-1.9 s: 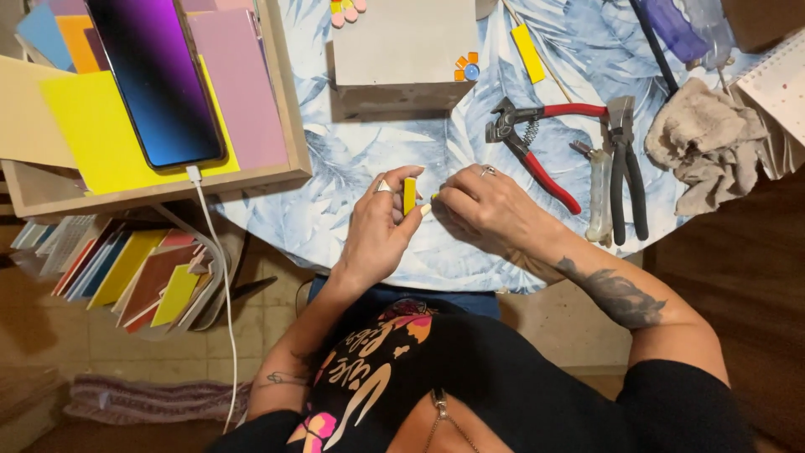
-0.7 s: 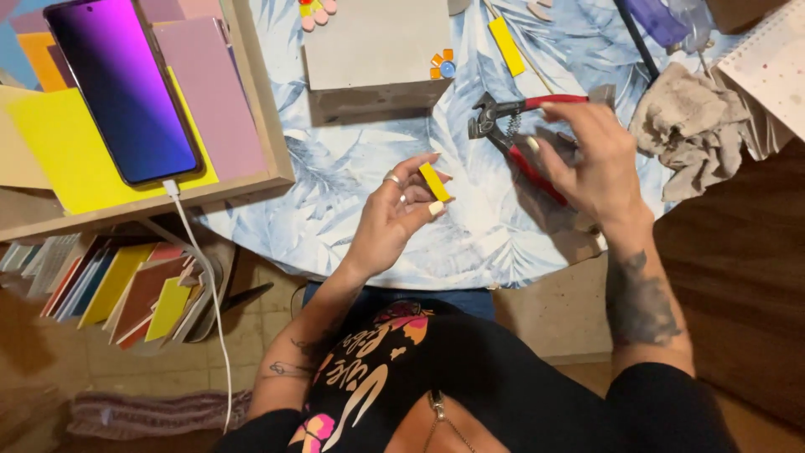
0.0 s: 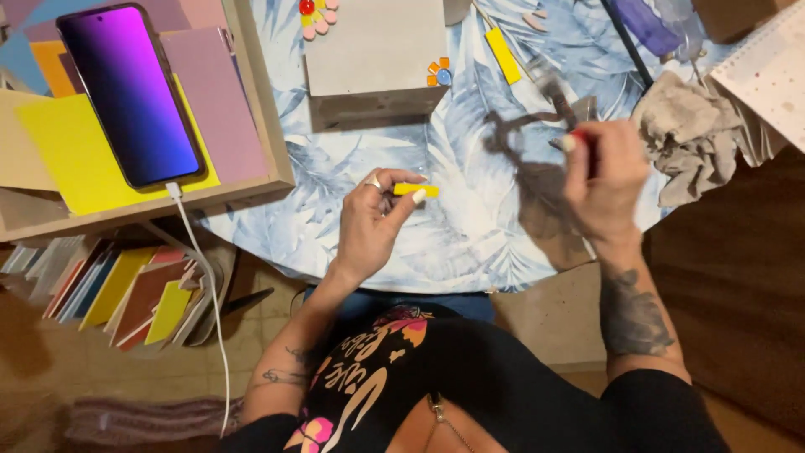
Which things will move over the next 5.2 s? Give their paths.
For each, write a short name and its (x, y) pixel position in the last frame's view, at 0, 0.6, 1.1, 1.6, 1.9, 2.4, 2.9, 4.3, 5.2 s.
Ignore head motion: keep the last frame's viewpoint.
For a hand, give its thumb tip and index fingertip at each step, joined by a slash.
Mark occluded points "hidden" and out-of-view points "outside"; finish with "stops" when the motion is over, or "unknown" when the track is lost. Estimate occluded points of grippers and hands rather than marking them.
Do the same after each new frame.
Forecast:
red-handled tile nippers: (566, 113) (511, 109) (480, 159) (472, 172) stops
yellow tile strip: (416, 191) (407, 181) (408, 178) stops
left hand: (420, 194)/(422, 178) (406, 181)/(404, 169) (399, 177)/(402, 168) (405, 177)/(406, 168) (405, 178)/(405, 169) (406, 178)/(406, 169) (404, 178)/(407, 170) (401, 177)/(402, 170) (390, 175)/(392, 170)
right hand: (574, 136)/(574, 130) (505, 160)/(507, 138) (504, 182)/(494, 153) (509, 193)/(492, 163) (508, 192)/(491, 164) (510, 192)/(491, 165) (505, 194)/(487, 163) (503, 194)/(488, 164) (501, 187)/(491, 166)

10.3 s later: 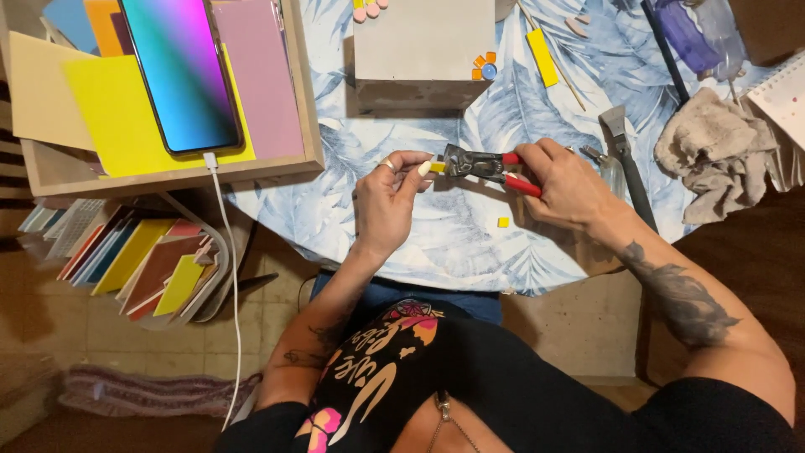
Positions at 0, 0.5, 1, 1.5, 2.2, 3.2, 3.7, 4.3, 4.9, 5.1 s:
red-handled tile nippers: (492, 167) (489, 165) (500, 152) (499, 166) (495, 170) stops
right hand: (517, 181)/(514, 154) (510, 176)/(517, 159) (527, 183)/(520, 145) (531, 196)/(520, 161) (526, 197)/(513, 163) stops

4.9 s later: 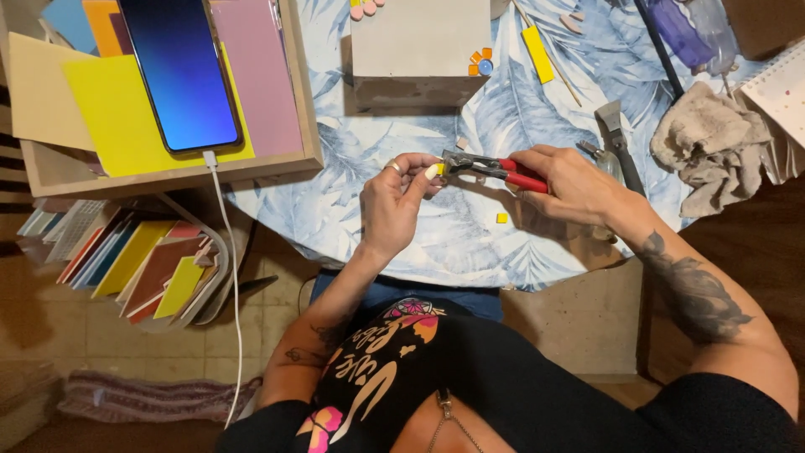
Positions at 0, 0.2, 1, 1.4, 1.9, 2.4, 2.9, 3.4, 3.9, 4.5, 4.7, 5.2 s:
red-handled tile nippers: (492, 169) (492, 169) (494, 170) (543, 155) (527, 193) (469, 151) (496, 183) (567, 80) (557, 34) (525, 10) (535, 66) (536, 76)
yellow tile strip: (439, 169) (439, 168) (435, 171) (445, 164) hidden hidden hidden (477, 189) stops
small yellow tile square: (502, 218) (502, 218) (502, 218) (502, 218) (502, 218) (468, 180) (478, 196) hidden hidden hidden hidden (464, 71)
grey box with mosaic flowers: (420, 47) (420, 47) (420, 47) (420, 47) (420, 47) (420, 47) (420, 47) (426, 47) (418, 22) outside stops
left hand: (429, 171)/(434, 163) (429, 171)/(435, 163) (419, 165)/(445, 146) (444, 179)/(448, 144) (468, 212)/(478, 188) (437, 210)/(444, 190) (484, 194)/(475, 214) (430, 146)/(438, 151) (421, 113)/(425, 120) (400, 81)/(408, 83) (445, 130)/(443, 121) (462, 55)/(466, 77)
right hand: (520, 194)/(509, 161) (523, 194)/(510, 164) (526, 184)/(525, 165) (546, 200)/(549, 164) (509, 239)/(522, 209) (473, 194)/(485, 162) (478, 204)/(503, 178) (482, 149)/(507, 96) (470, 98)/(501, 48) (447, 88)/(467, 42) (489, 93)/(503, 55) (534, 98)/(535, 77)

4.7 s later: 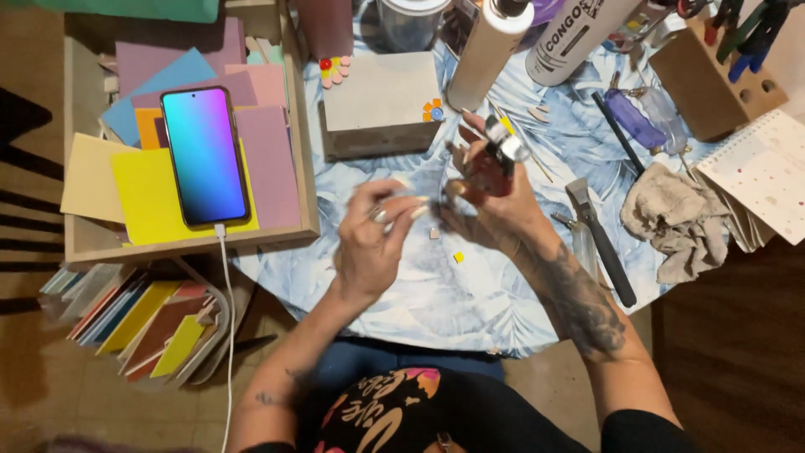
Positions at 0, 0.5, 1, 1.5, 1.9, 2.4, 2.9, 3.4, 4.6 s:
red-handled tile nippers: (496, 157) (502, 162) (490, 186) (482, 186) (486, 189) (481, 189) (483, 192) (482, 194) (481, 201)
small yellow tile square: hidden (439, 158) (437, 165) (442, 167) (445, 172) (442, 173) (440, 175) (438, 179) (437, 189)
left hand: (418, 209)/(417, 201) (434, 149)/(439, 165) (431, 159)/(434, 171) (437, 158)/(435, 169) (437, 166)/(441, 181) (432, 166)/(436, 185) (431, 168)/(433, 188) (430, 175)/(427, 191) (430, 183)/(432, 196)
right hand: (459, 178)/(468, 149) (502, 179)/(502, 163) (502, 207)/(498, 176) (493, 211)/(490, 174) (501, 215)/(496, 182) (495, 216)/(492, 182) (496, 215)/(493, 188) (495, 220)/(489, 184) (495, 223)/(488, 188)

